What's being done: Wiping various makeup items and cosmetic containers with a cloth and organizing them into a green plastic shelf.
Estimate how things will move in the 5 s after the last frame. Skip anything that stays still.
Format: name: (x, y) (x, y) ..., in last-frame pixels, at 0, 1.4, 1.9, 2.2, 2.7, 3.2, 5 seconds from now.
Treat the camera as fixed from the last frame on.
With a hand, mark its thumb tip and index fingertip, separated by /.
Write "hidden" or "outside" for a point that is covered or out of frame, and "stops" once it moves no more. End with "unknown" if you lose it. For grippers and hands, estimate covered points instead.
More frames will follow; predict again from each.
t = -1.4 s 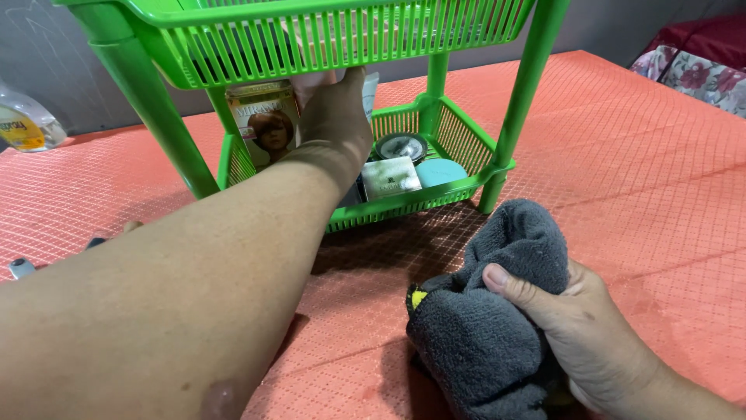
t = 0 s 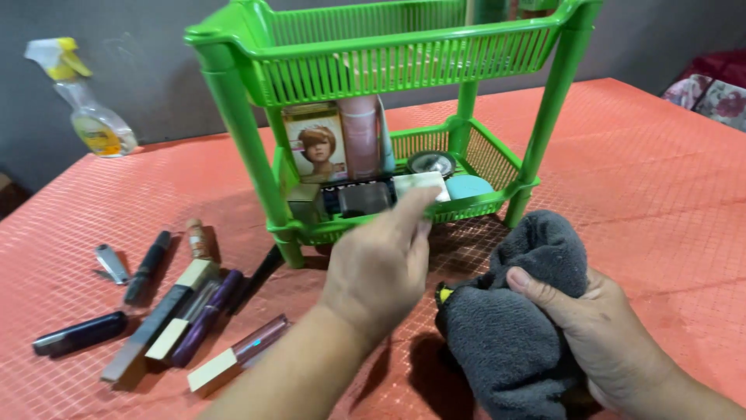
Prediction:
dark grey cloth: (513, 321) (455, 384) (446, 405) (447, 408) (413, 405) (416, 415) (445, 370)
slim black and gold cosmetic box: (157, 323) (397, 386) (389, 395) (384, 400) (390, 377) (386, 376) (404, 379)
left hand: (421, 229)/(432, 187) (386, 323)/(410, 327) (391, 325)/(409, 343) (383, 328)/(402, 342) (396, 334)/(414, 342) (392, 322)/(407, 349) (387, 280)/(418, 308)
right hand: (520, 277)/(506, 276) (419, 340)/(408, 284) (417, 362)/(407, 317) (442, 378)/(418, 334) (443, 380)/(418, 324) outside/(389, 354) (439, 376)/(404, 309)

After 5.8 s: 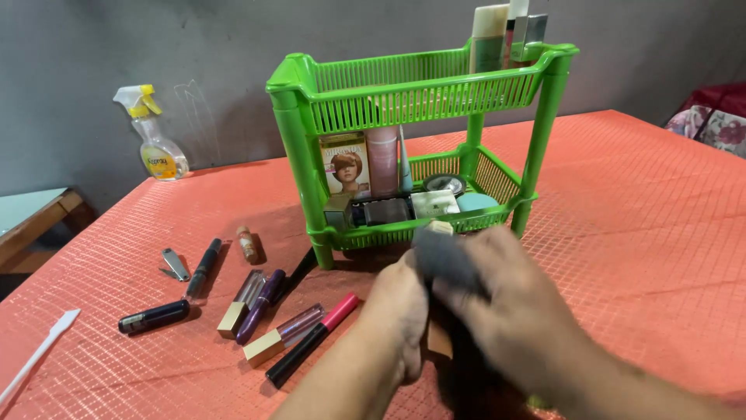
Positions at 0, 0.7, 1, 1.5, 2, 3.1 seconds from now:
dark grey cloth: (457, 303) (481, 335) (450, 348) (453, 339) (489, 351) (487, 316)
slim black and gold cosmetic box: (439, 292) (409, 269) (408, 260) (405, 243) (388, 258) (431, 186)
left hand: (425, 242)/(451, 262) (381, 231)/(408, 248) (386, 232)/(411, 251) (381, 204)/(406, 219) (352, 226)/(380, 237) (398, 201)/(378, 174)
right hand: (445, 290)/(446, 250) (464, 306)/(466, 277) (457, 367)/(432, 339) (451, 343)/(432, 301) (487, 307)/(463, 282) (503, 253)/(486, 264)

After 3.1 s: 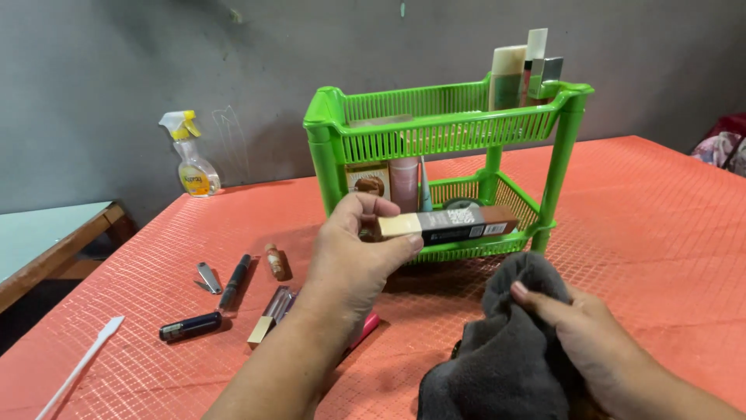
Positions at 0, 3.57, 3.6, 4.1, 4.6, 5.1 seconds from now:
slim black and gold cosmetic box: (449, 224) (467, 74) (462, 78) (411, 101) (393, 108) (393, 108)
left hand: (418, 237)/(398, 211) (411, 91)/(394, 90) (418, 79)/(407, 78) (370, 100)/(358, 87) unknown
right hand: (519, 286)/(503, 297) (521, 303)/(506, 302) (520, 304)/(506, 303) (520, 301)/(507, 312) (520, 301)/(505, 308) (525, 297)/(517, 308)

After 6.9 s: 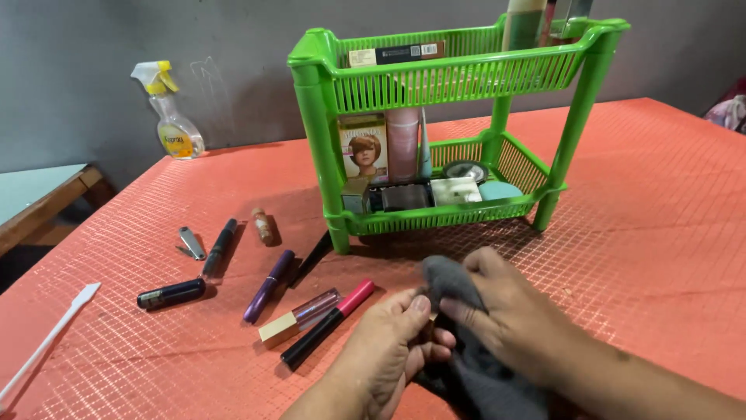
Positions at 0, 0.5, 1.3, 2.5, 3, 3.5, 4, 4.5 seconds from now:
dark grey cloth: (472, 344) (468, 359) (486, 321) (482, 300) (475, 306) (463, 311) (454, 333) (482, 315)
clear lip gloss with gold cap: (432, 313) (430, 306) (425, 296) (428, 301) (424, 283) (419, 283) (409, 291) (428, 280)
left hand: (424, 301)/(443, 301) (421, 300)/(438, 306) (430, 320)/(406, 266) (438, 329)/(418, 286) (425, 309)/(415, 282) (420, 300)/(405, 270) (416, 297)/(389, 251) (421, 293)/(409, 273)
right hand: (446, 306)/(437, 290) (440, 318)/(433, 305) (447, 253)/(462, 206) (437, 231)/(456, 215) (439, 240)/(455, 222) (424, 257)/(435, 230) (431, 290)/(429, 267) (452, 264)/(456, 250)

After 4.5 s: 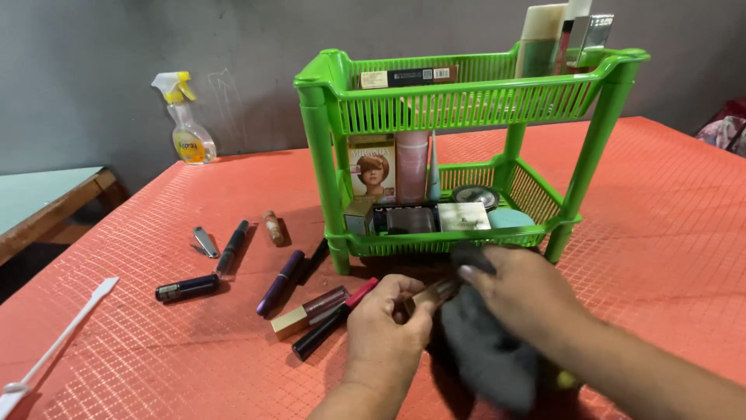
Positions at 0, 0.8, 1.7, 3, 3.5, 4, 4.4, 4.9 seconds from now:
dark grey cloth: (487, 333) (478, 331) (471, 329) (474, 315) (450, 330) (458, 323) (455, 326) (464, 319)
clear lip gloss with gold cap: (434, 294) (434, 276) (431, 278) (430, 277) hidden hidden hidden (422, 273)
left hand: (426, 308)/(415, 287) (423, 271)/(421, 272) (415, 264)/(420, 282) (417, 267)/(416, 280) (418, 265)/(414, 277) (421, 260)/(417, 282) (424, 266)/(418, 288) (429, 270)/(424, 276)
right hand: (459, 280)/(463, 265) (452, 282)/(451, 254) (455, 280)/(462, 269) (463, 261)/(465, 225) (434, 272)/(440, 246) (443, 273)/(438, 247) (438, 279)/(435, 256) (450, 270)/(447, 251)

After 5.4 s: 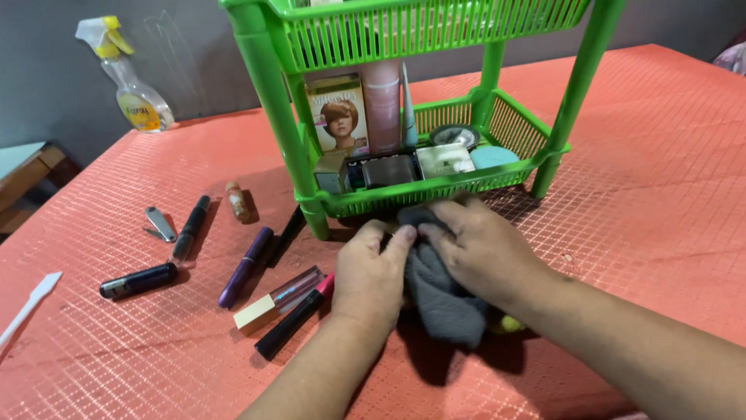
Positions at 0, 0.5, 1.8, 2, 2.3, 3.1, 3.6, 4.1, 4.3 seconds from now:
dark grey cloth: (443, 286) (456, 283) (460, 309) (469, 297) (468, 297) (461, 303) (454, 298) (467, 297) (457, 301)
clear lip gloss with gold cap: (404, 237) (408, 240) (413, 255) (424, 253) (426, 252) (410, 242) (398, 231) (428, 208) hidden
left hand: (411, 227)/(406, 229) (410, 247)/(401, 240) (408, 271)/(402, 251) (407, 271)/(403, 253) (400, 273)/(406, 252) (425, 249)/(396, 222) (398, 242)/(385, 220) (417, 229)/(402, 158) (424, 221)/(396, 158)
right hand: (425, 229)/(421, 211) (438, 228)/(436, 209) (435, 241)/(434, 229) (444, 236)/(449, 227) (448, 236)/(450, 220) (446, 247)/(457, 235) (440, 246)/(434, 221) (442, 207)/(432, 209) (421, 212)/(412, 206)

